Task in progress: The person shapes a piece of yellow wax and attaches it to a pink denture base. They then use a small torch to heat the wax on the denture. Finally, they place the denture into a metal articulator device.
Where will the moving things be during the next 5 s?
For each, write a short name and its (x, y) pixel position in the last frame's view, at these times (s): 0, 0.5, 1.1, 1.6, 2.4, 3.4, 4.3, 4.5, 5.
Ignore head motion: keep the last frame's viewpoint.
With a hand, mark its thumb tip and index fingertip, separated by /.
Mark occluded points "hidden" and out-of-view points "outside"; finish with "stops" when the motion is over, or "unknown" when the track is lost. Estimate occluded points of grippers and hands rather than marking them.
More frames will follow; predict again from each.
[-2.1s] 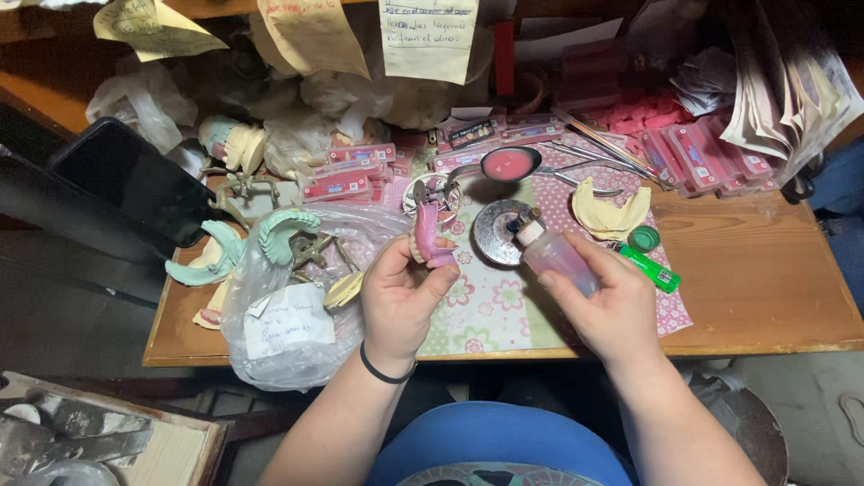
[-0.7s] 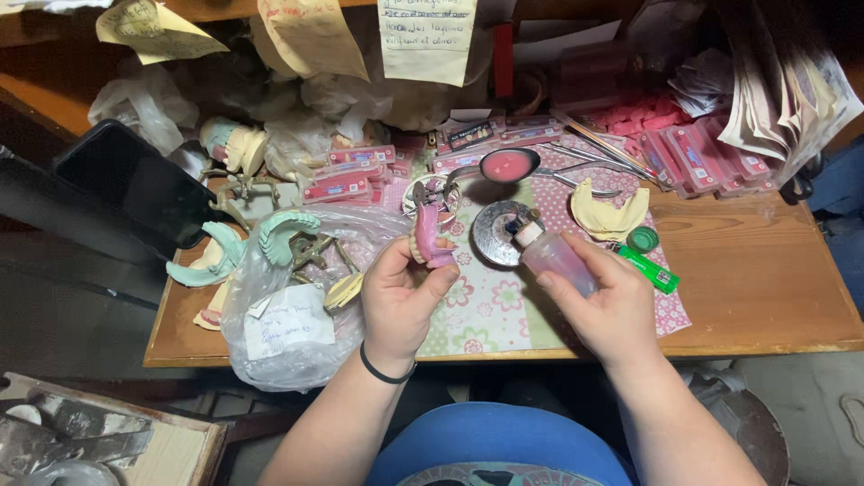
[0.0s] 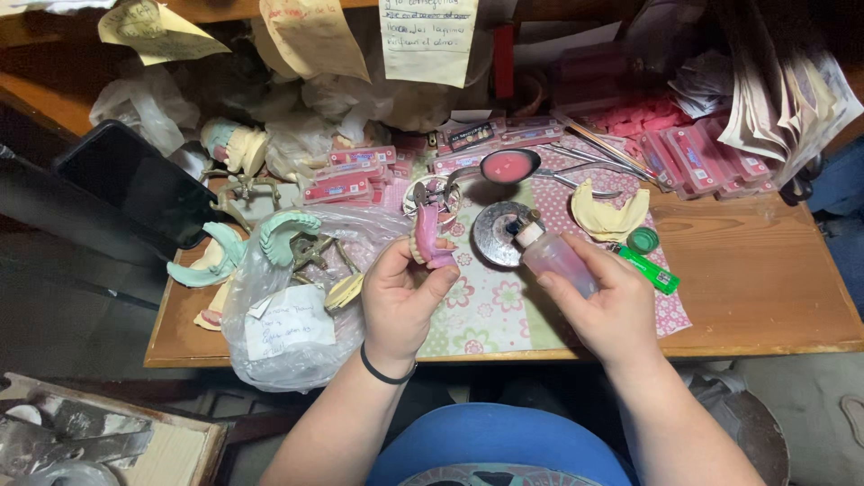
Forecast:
pink wax denture with teeth: (428, 239) (428, 239) (432, 235) (446, 245) (442, 243) (445, 246) (454, 249) stops
plastic bottle alcohol torch: (553, 259) (553, 259) (553, 259) (553, 260) (554, 260) (563, 255) (521, 285) (527, 283) (530, 284)
left hand: (458, 268)/(441, 252) (457, 267)/(440, 252) (458, 269)/(445, 249) (449, 260)/(410, 230) (464, 270)/(427, 206) (475, 276)/(428, 230) (475, 276)/(435, 237) stops
right hand: (542, 279)/(565, 241) (543, 280)/(565, 240) (542, 280)/(564, 240) (542, 278)/(565, 238) (542, 280)/(565, 241) (555, 277)/(585, 223) (502, 314)/(525, 263) (508, 306)/(529, 263) (511, 304)/(531, 262)

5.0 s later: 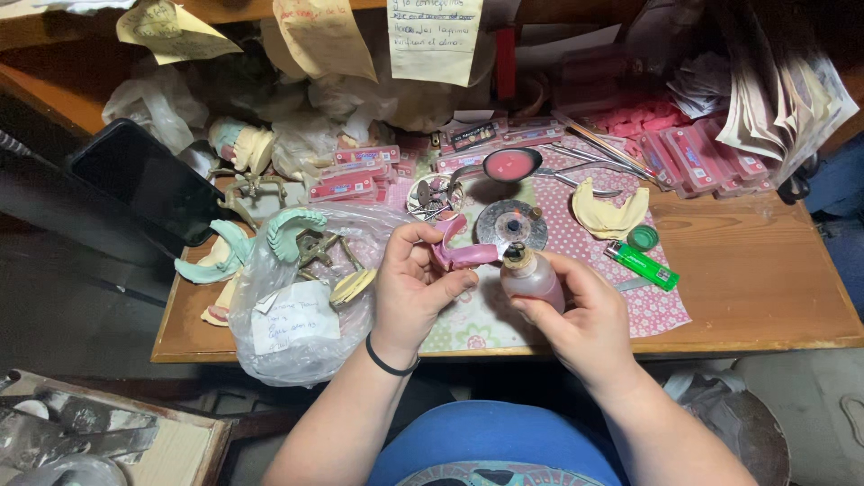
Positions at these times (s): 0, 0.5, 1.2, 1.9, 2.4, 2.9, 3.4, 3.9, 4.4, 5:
pink wax denture with teeth: (456, 248) (457, 248) (457, 248) (454, 243) (453, 240) (445, 238) (429, 250) (415, 260) (365, 266) (299, 264)
plastic bottle alcohol torch: (531, 281) (532, 282) (530, 287) (558, 274) (716, 240) stops
left hand: (478, 274)/(437, 236) (477, 274)/(438, 235) (478, 274)/(439, 236) (474, 273)/(432, 230) (460, 268)/(430, 237) (447, 264)/(423, 235) (443, 278)/(405, 238) (429, 295)/(398, 243) (366, 304)/(344, 273) (310, 309)/(267, 271)
right hand: (512, 301)/(531, 260) (515, 301)/(532, 264) (513, 304)/(529, 273) (547, 294)/(565, 255) (690, 260)/(739, 221) (702, 252)/(741, 223) (727, 256)/(842, 216) (563, 290)/(574, 279) (508, 294)/(509, 284) (426, 316)/(428, 270)

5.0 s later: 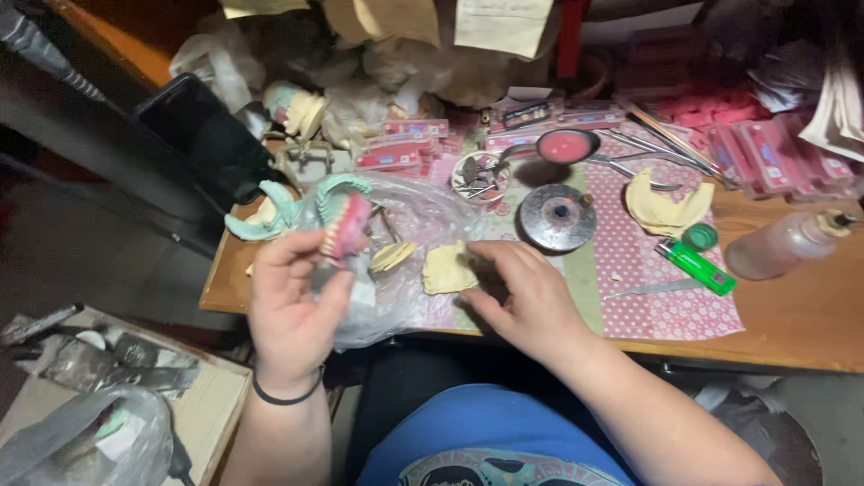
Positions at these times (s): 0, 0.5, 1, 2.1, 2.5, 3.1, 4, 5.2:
pink wax denture with teeth: (346, 228) (246, 227) (401, 250) (530, 286) (525, 289) (536, 285) (553, 270) (553, 275)
green and yellow plaster dental cast: (263, 213) (263, 213) (263, 213) (266, 214) (219, 198) (306, 189) (565, 266) (571, 268)
left hand: (352, 273)/(315, 232) (265, 265)/(204, 231) (391, 291)/(402, 271) (235, 219)/(229, 226) (189, 208)/(169, 213) (270, 205)/(258, 196) (535, 248)/(534, 238) (539, 246)/(537, 241)
right hand: (462, 293)/(470, 248) (458, 288)/(458, 261) (469, 290)/(479, 246) (547, 311)/(551, 279) (546, 310)/(547, 279) (550, 308)/(560, 279) (576, 304)/(575, 289) (591, 308)/(565, 284)

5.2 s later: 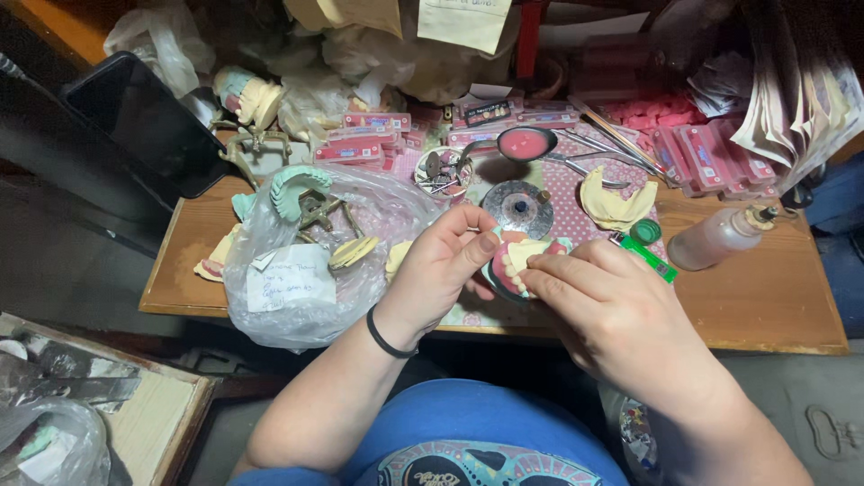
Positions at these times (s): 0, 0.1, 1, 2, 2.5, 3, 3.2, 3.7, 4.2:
pink wax denture with teeth: (510, 266) (511, 265) (524, 282) (515, 305) (516, 304) (518, 302) (521, 300) (516, 311) (518, 273)
green and yellow plaster dental cast: (527, 258) (527, 254) (524, 258) (528, 290) (530, 291) (532, 289) (527, 285) (531, 301) (511, 245)
left hand: (496, 238)/(495, 233) (493, 239)/(495, 234) (507, 285)/(493, 233) (510, 280)/(505, 234) (514, 283)/(502, 241) (512, 277)/(493, 243) (520, 279)/(495, 239) (513, 286)/(497, 250) (497, 266)/(482, 204)
right hand: (546, 296)/(521, 274) (553, 294)/(525, 270) (541, 293)/(568, 227) (515, 279)/(513, 237) (518, 279)/(517, 243) (516, 271)/(518, 242) (524, 264)/(516, 240) (516, 282)/(512, 253) (549, 271)/(552, 213)

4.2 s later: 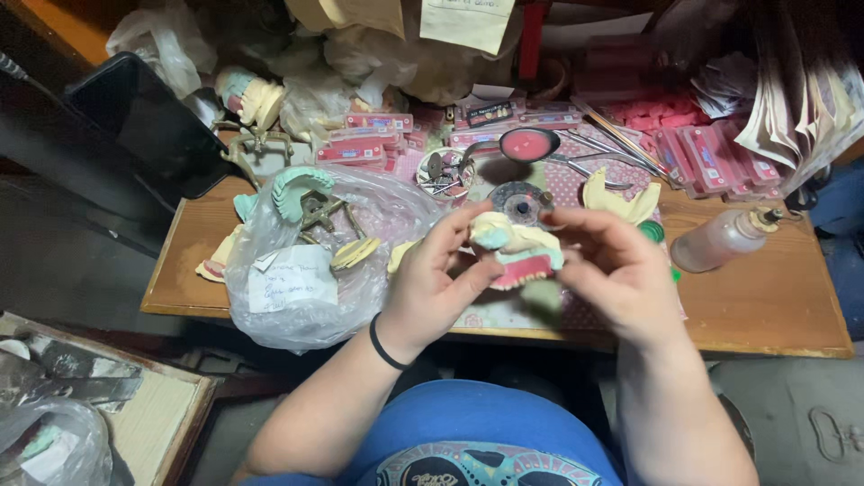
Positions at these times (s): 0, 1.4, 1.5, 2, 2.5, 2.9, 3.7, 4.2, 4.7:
pink wax denture with teeth: (521, 273) (525, 276) (524, 277) (514, 287) (515, 307) (520, 316) (515, 279) stops
green and yellow plaster dental cast: (514, 244) (521, 266) (520, 266) (513, 258) (527, 279) (523, 296) (504, 275) stops
left hand: (500, 265)/(485, 204) (506, 287)/(488, 247) (515, 286)/(488, 247) (493, 265)/(482, 234) (494, 277)/(492, 281) (513, 326)/(501, 305) (505, 304)/(483, 287) (501, 296)/(493, 286) (503, 298)/(492, 291)
right hand: (552, 271)/(556, 213) (543, 284)/(572, 242) (534, 282)/(565, 240) (525, 285)/(560, 231) (539, 288)/(549, 234) (534, 293)/(541, 268) (583, 271)/(581, 258) (595, 252)/(591, 234) (509, 309)/(541, 255)

